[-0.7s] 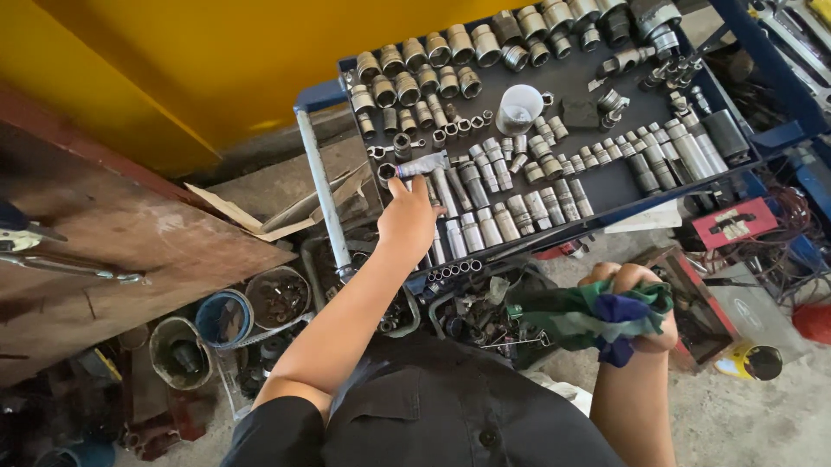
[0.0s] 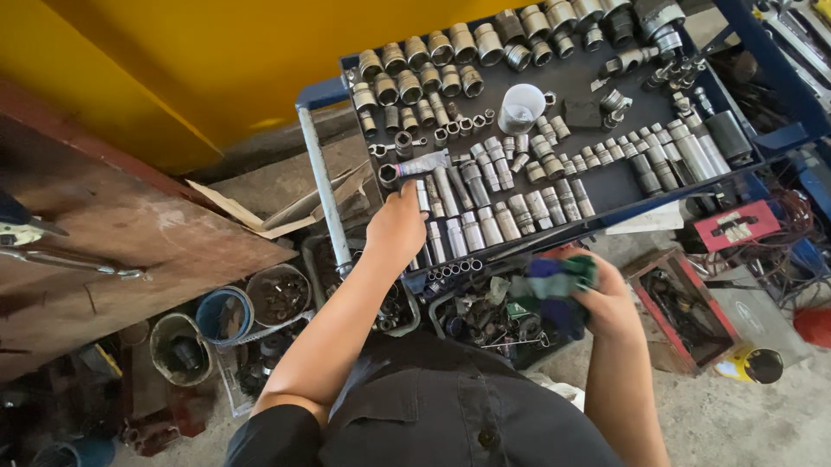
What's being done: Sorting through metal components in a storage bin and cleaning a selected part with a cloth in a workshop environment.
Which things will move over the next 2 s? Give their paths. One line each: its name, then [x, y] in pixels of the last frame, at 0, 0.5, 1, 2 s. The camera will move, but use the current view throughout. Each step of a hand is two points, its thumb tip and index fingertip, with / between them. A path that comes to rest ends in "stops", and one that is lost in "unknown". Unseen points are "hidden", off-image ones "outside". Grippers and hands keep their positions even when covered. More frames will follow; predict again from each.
green and navy cloth: [556, 291] [525, 278] [513, 273] [506, 274]
left hand: [424, 216]/[409, 184] [409, 247]/[403, 224] [405, 255]/[405, 228] [410, 253]/[415, 235]
right hand: [572, 286]/[564, 263] [534, 269]/[532, 254] [521, 266]/[518, 252] [510, 267]/[508, 250]

